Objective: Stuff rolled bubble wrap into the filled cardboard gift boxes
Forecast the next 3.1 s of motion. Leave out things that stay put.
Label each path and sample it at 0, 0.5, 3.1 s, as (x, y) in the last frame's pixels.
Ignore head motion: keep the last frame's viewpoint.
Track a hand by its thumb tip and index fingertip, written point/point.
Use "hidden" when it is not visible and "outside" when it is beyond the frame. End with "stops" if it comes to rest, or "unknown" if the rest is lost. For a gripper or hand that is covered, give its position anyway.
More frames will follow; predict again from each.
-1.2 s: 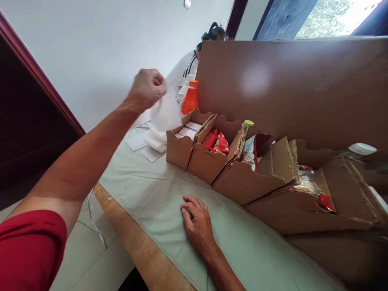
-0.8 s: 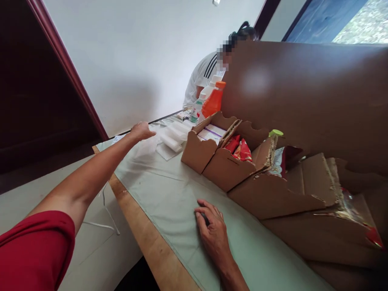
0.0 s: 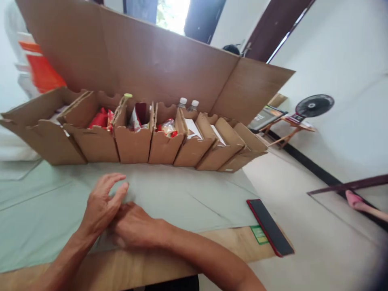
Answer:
cardboard box with red and pink snack packets: (246, 150) (246, 150) (184, 178)
left hand: (123, 187)/(125, 182) (129, 196)/(129, 194) (154, 201)/(152, 193)

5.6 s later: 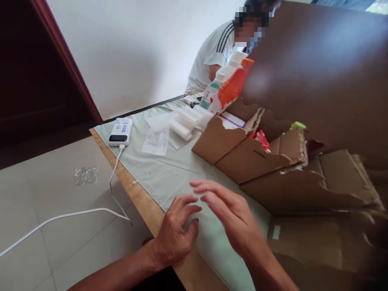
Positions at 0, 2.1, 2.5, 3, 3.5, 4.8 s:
short bubble wrap sheet: (155, 141) (229, 258) (237, 252) (236, 248) (236, 249) outside
left hand: (194, 220)/(204, 211) (203, 244)/(215, 218) (217, 266)/(226, 258) (222, 269)/(229, 250) (221, 250)/(227, 241) outside/(227, 239)
right hand: (210, 193)/(195, 195) outside outside outside/(234, 282) outside/(248, 278) outside/(264, 282)

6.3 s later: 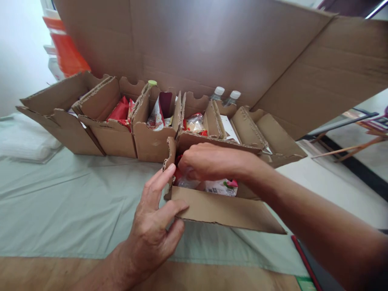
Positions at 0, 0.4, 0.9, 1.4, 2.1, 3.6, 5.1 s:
cardboard box with red and pink snack packets: (218, 186) (222, 183) (217, 174) (161, 183) (229, 168) (308, 235) (307, 166)
left hand: (171, 210)/(189, 206) (178, 213)/(196, 203) (182, 196)/(173, 166) (117, 225)/(114, 221) (129, 227)/(130, 203) outside (189, 228)/(198, 221)
right hand: (194, 172)/(189, 180) (188, 172)/(182, 171) (248, 207)/(250, 193) (206, 226)/(206, 221) (256, 234)/(254, 209) (357, 280)/(324, 245) (295, 188)/(288, 177)

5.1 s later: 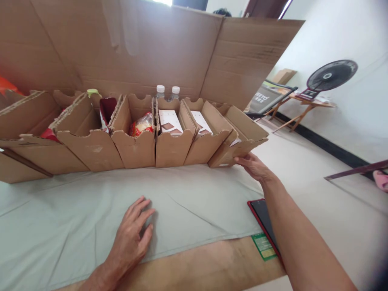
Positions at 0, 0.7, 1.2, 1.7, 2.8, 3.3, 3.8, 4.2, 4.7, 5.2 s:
cardboard box with red and pink snack packets: (238, 137) (231, 129) stops
cardboard box with white carton: (206, 132) (206, 132) (244, 209) (233, 219) (128, 164) (136, 159) (129, 161) stops
left hand: (147, 222)/(155, 212) (144, 224)/(154, 214) (149, 222)/(155, 197) (170, 218)/(168, 184) (93, 214)/(84, 188) (93, 215)/(82, 180) outside outside outside outside
right hand: (233, 157)/(231, 150) (210, 143)/(205, 142) (303, 287)/(297, 268) (240, 273)/(249, 247) (109, 193)/(121, 159) unknown

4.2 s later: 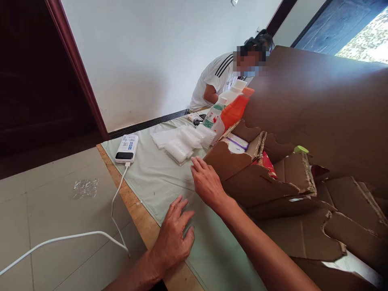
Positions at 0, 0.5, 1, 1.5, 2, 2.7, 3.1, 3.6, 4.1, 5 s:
long bubble wrap strip: (178, 150) (178, 150) (179, 149) (208, 212) (233, 290) outside outside outside outside outside
left hand: (189, 228)/(197, 215) (189, 229)/(196, 215) (187, 228)/(196, 215) (196, 227)/(204, 215) outside (221, 281)/(210, 274) (221, 269)/(211, 232) outside/(241, 276) (227, 280)/(216, 255) (226, 228)/(238, 214)
right hand: (197, 174)/(191, 170) (195, 160)/(188, 153) (188, 160)/(180, 157) (241, 278)/(223, 238) outside outside outside outside outside outside

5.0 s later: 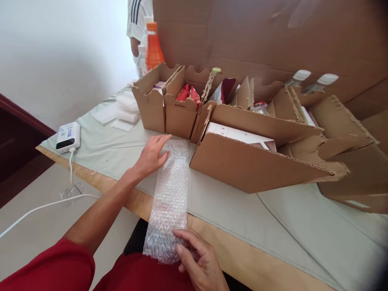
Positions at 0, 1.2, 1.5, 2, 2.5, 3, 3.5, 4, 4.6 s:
long bubble wrap strip: (169, 200) (171, 168) (168, 174) (170, 172) (170, 173) (165, 179) (166, 186) (194, 218) outside
left hand: (163, 153)/(170, 140) (160, 185)/(162, 167) (156, 198)/(164, 190) (158, 189)/(163, 179) (159, 180)/(163, 172) (158, 179)/(160, 171) (163, 194)/(166, 183) (186, 223)/(195, 212) (222, 155)/(239, 131)
right hand: (176, 243)/(170, 234) (179, 197)/(170, 191) (175, 196)/(168, 192) (176, 196)/(168, 190) (175, 193)/(170, 183) (171, 190)/(167, 180) (172, 193)/(167, 184) (195, 228)/(193, 198) outside

